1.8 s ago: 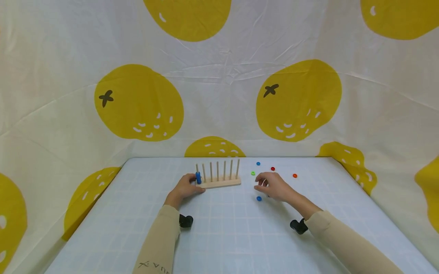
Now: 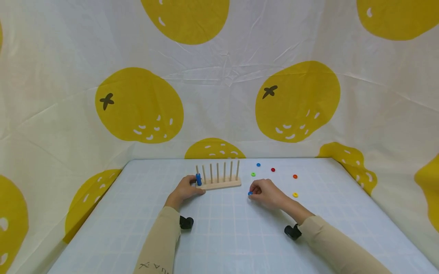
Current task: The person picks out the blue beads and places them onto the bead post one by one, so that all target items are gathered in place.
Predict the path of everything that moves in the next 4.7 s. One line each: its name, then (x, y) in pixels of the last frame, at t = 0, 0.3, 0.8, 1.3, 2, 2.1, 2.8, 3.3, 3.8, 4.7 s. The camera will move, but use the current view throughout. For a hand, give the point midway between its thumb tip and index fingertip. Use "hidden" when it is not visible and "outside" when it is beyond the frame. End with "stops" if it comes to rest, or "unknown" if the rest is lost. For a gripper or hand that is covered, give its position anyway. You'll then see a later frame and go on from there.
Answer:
blue bead: (250, 193) (245, 189) (234, 183) (224, 178) (209, 166) (206, 165) (197, 165) (197, 168) (197, 170) (198, 173)
right hand: (250, 197) (244, 193) (232, 188) (223, 181) (206, 169) (204, 168) (194, 167) (194, 170) (195, 170) (211, 164)

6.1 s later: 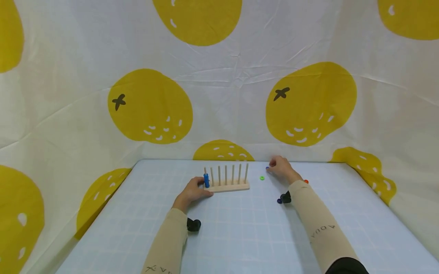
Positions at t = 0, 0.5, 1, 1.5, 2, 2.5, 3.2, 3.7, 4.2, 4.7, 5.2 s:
blue bead: (268, 168) (267, 169) (268, 167) (267, 164) (264, 164) (261, 167) (248, 167) (234, 168) (219, 168) (207, 167) (205, 168)
right hand: (269, 169) (269, 171) (269, 168) (268, 166) (264, 167) (259, 170) (246, 171) (232, 171) (216, 171) (205, 169) (203, 170)

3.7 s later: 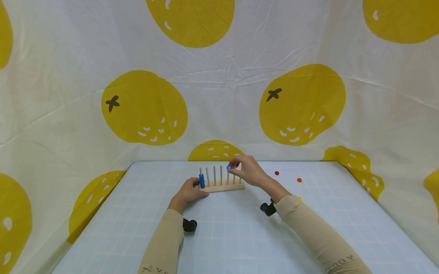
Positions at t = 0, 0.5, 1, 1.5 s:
blue bead: (229, 167) (214, 168) (202, 167) (200, 168)
right hand: (227, 171) (211, 171) (201, 170) (198, 170)

